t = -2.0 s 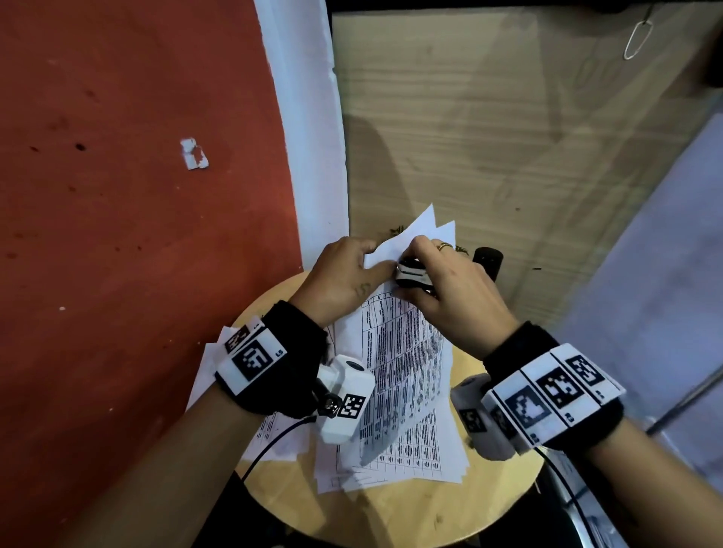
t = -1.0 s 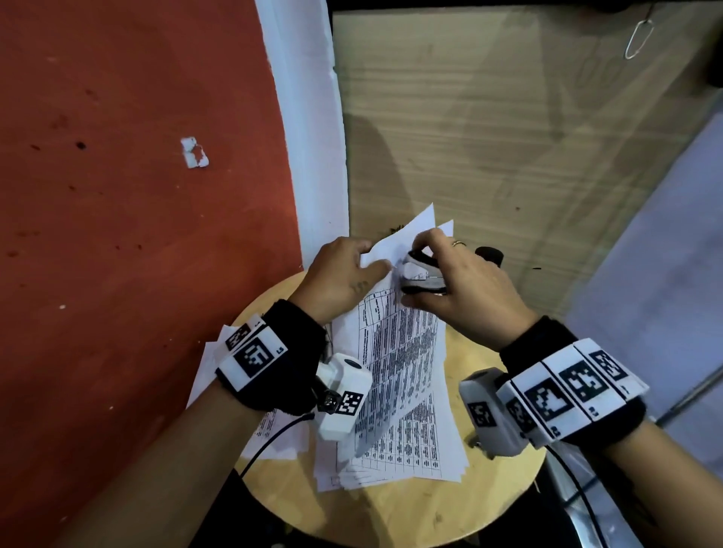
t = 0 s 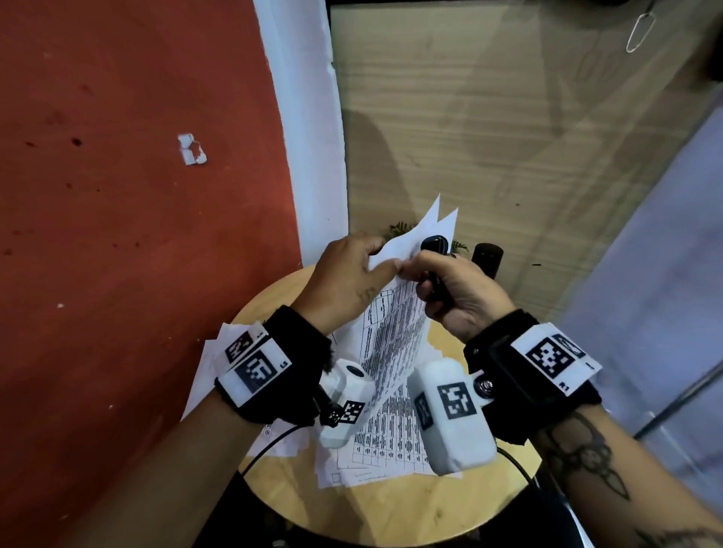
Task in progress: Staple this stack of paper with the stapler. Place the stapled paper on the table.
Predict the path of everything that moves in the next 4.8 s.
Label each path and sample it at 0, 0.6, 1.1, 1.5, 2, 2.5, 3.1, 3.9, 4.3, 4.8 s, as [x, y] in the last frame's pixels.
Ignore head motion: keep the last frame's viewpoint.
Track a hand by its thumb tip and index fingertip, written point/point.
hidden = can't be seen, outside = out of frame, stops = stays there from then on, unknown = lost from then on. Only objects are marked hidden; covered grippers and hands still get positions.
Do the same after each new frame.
small black stapler: [436, 260] [463, 276] [450, 267] [477, 267] [463, 338] [415, 407] [407, 420] [405, 423] [451, 359] [497, 297]
stack of printed paper: [391, 330] [383, 322] [366, 322] [376, 306] [271, 313] [241, 384] [253, 393] stops
stack of printed paper: [393, 435] [393, 435] [393, 435] [393, 435] [393, 435] [393, 435] [393, 435] [394, 333] [402, 334] [412, 296]
left hand: [401, 255]/[387, 265] [378, 244]/[358, 255] [365, 241]/[356, 240] [307, 280]/[306, 256] [227, 295]/[210, 282] [211, 367]/[196, 360] [326, 357]/[319, 349] [366, 376]/[354, 378] [370, 356]/[371, 348] [371, 312]/[361, 305]
right hand: [403, 270]/[414, 263] [420, 274]/[454, 272] [417, 276]/[441, 257] [443, 266]/[469, 263] [434, 333]/[455, 331] [402, 425]/[416, 407] [402, 432]/[410, 402] [399, 434]/[408, 404] [426, 365]/[446, 357] [466, 297]/[497, 286]

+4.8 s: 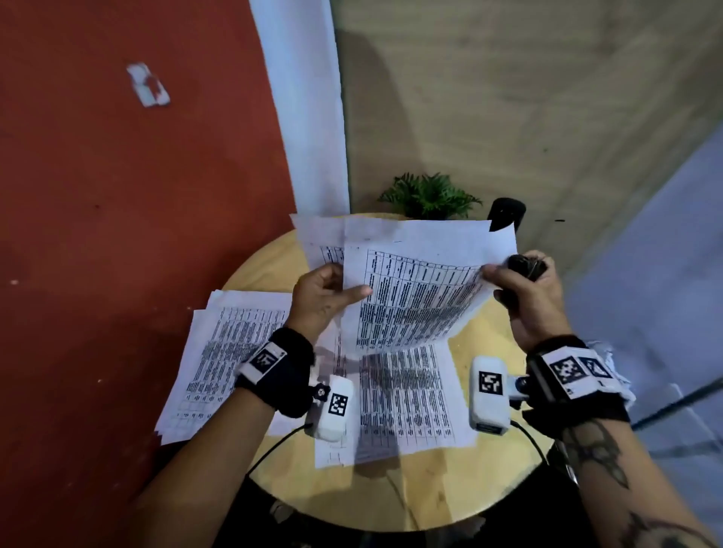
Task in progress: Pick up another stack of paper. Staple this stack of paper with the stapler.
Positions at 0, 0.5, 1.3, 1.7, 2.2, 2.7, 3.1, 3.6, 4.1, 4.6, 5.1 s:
small black stapler: [522, 272] [593, 244] [451, 236] [404, 231] [404, 235] [411, 236] [415, 239] [422, 243] [437, 234] [438, 237] [457, 224]
stack of printed paper: [416, 288] [434, 280] [398, 310] [411, 326] [392, 331] [370, 343] [381, 344] [381, 338] [386, 336] [406, 334] [395, 300]
left hand: [368, 289]/[355, 281] [383, 232]/[379, 219] [380, 215]/[358, 193] [386, 213]/[369, 209] [397, 226]/[391, 208] [408, 228]/[398, 213] [396, 231]/[404, 224] [394, 226]/[405, 219] [387, 230]/[403, 216] [416, 221]/[411, 209] [390, 219]/[400, 203]
right hand: [483, 271]/[523, 259] [533, 247]/[595, 225] [411, 250]/[449, 198] [391, 256]/[376, 190] [391, 254]/[380, 204] [394, 257]/[392, 213] [395, 253]/[394, 220] [399, 248]/[405, 228] [395, 248]/[404, 200] [406, 246]/[410, 203] [412, 226]/[430, 195]

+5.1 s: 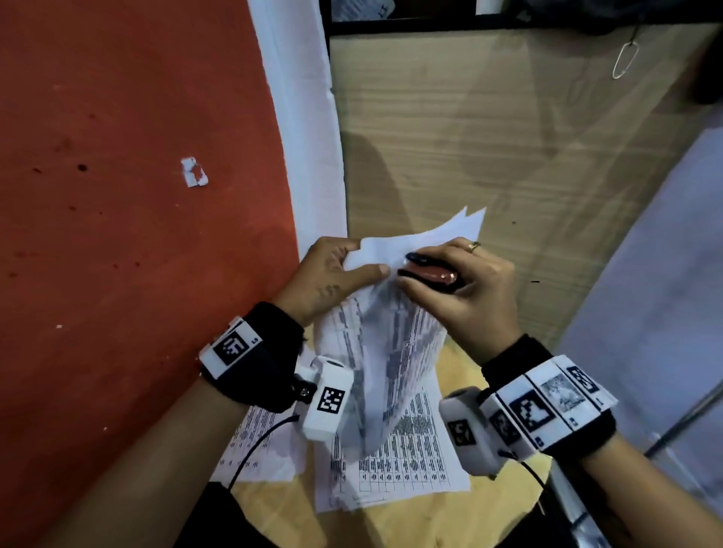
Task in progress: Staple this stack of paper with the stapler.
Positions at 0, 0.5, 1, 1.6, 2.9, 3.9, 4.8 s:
small black stapler: [432, 273] [431, 285] [418, 285] [420, 282] [397, 280] [420, 276] [450, 283]
stack of printed paper: [391, 333] [380, 325] [381, 329] [389, 338] [371, 358] [399, 355] [389, 307]
left hand: [386, 271]/[393, 260] [373, 265]/[367, 257] [375, 274]/[355, 270] [389, 271]/[371, 274] [388, 268]/[373, 275] [403, 263]/[381, 245] [365, 252]/[363, 267]
right hand: [401, 274]/[413, 255] [405, 301]/[412, 270] [396, 318]/[387, 274] [396, 313]/[387, 267] [387, 288]/[390, 266] [393, 282]/[400, 252] [420, 283]/[433, 267]

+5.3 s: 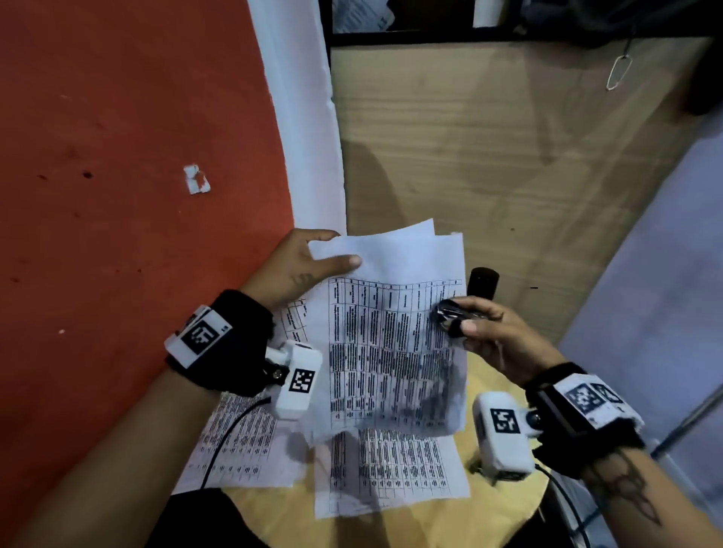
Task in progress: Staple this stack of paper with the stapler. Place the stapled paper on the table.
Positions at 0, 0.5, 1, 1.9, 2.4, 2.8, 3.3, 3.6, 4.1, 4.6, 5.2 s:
small black stapler: [455, 318] [489, 292] [479, 308] [387, 344] [414, 439] [422, 445] [423, 445] [423, 445] [423, 444] [449, 367] [464, 314]
stack of printed paper: [390, 339] [403, 323] [389, 334] [297, 339] [244, 403] [254, 418] [235, 418] stops
stack of printed paper: [395, 467] [395, 467] [395, 467] [395, 467] [395, 467] [395, 467] [395, 467] [395, 467] [395, 326] [402, 337] [416, 333]
left hand: [371, 253]/[351, 241] [321, 275]/[307, 259] [338, 286]/[335, 261] [279, 328]/[264, 310] [235, 387]/[214, 367] [276, 360]/[265, 348] [367, 403]/[357, 401] [377, 412]/[356, 427] [370, 402]/[361, 397] [364, 374]/[368, 363] [362, 322]/[321, 283]
right hand: [476, 337]/[448, 305] [517, 320]/[489, 281] [501, 338]/[473, 295] [376, 349]/[377, 332] [401, 435]/[406, 442] [414, 434]/[418, 444] [417, 435]/[421, 443] [417, 435]/[421, 442] [416, 434]/[418, 444] [450, 367]/[450, 362] [466, 331]/[451, 303]

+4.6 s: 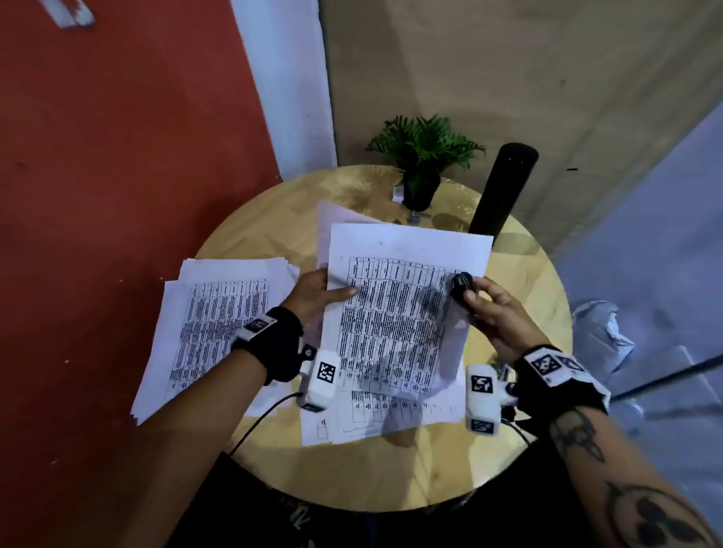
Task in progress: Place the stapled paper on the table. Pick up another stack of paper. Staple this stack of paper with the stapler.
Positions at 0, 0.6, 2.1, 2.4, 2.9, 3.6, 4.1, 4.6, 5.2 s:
small black stapler: [463, 290] [518, 241] [466, 138] [451, 152] [455, 161] [495, 154] [541, 136] [596, 78] [521, 42]
stack of printed paper: [395, 316] [422, 248] [370, 235] [381, 265] [382, 267] [368, 267] [392, 245] [389, 264] [379, 274]
left hand: [352, 294]/[356, 282] [339, 238]/[275, 178] [399, 143]/[384, 130] [414, 138]/[379, 138] [424, 152]/[416, 140] [395, 161]/[407, 136] [398, 125]/[412, 117] [378, 103]/[404, 87] [409, 76]/[407, 106]
right hand: [466, 294]/[464, 281] [526, 281]/[490, 215] [441, 183]/[435, 64] [431, 174]/[414, 92] [438, 169]/[415, 100] [445, 161]/[453, 119] [465, 173]/[497, 78] [513, 95]/outside [386, 107]/[458, 53]

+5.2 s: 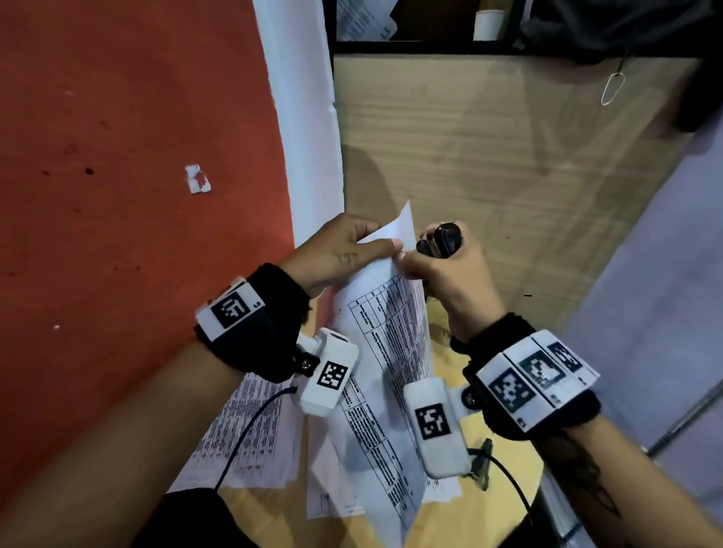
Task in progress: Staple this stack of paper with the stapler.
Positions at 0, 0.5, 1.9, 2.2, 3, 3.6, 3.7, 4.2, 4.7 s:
small black stapler: [442, 241] [435, 244] [409, 290] [422, 283] [458, 294] [480, 287] [485, 290] [471, 276] [432, 269]
stack of printed paper: [382, 359] [381, 360] [397, 358] [391, 352] [344, 360] [380, 339] [380, 345] [369, 342] [377, 359]
left hand: [405, 246]/[404, 256] [407, 250]/[380, 271] [423, 266]/[404, 281] [399, 273]/[390, 287] [371, 286]/[360, 274] [381, 261]/[373, 267] [395, 263]/[384, 264] [407, 265]/[394, 267] [418, 263]/[392, 270]
right hand: [397, 257]/[422, 241] [393, 257]/[419, 248] [400, 287]/[391, 257] [406, 291]/[412, 257] [443, 305]/[453, 287] [447, 283]/[469, 276] [451, 284]/[473, 279] [454, 252]/[467, 250] [430, 282]/[421, 247]

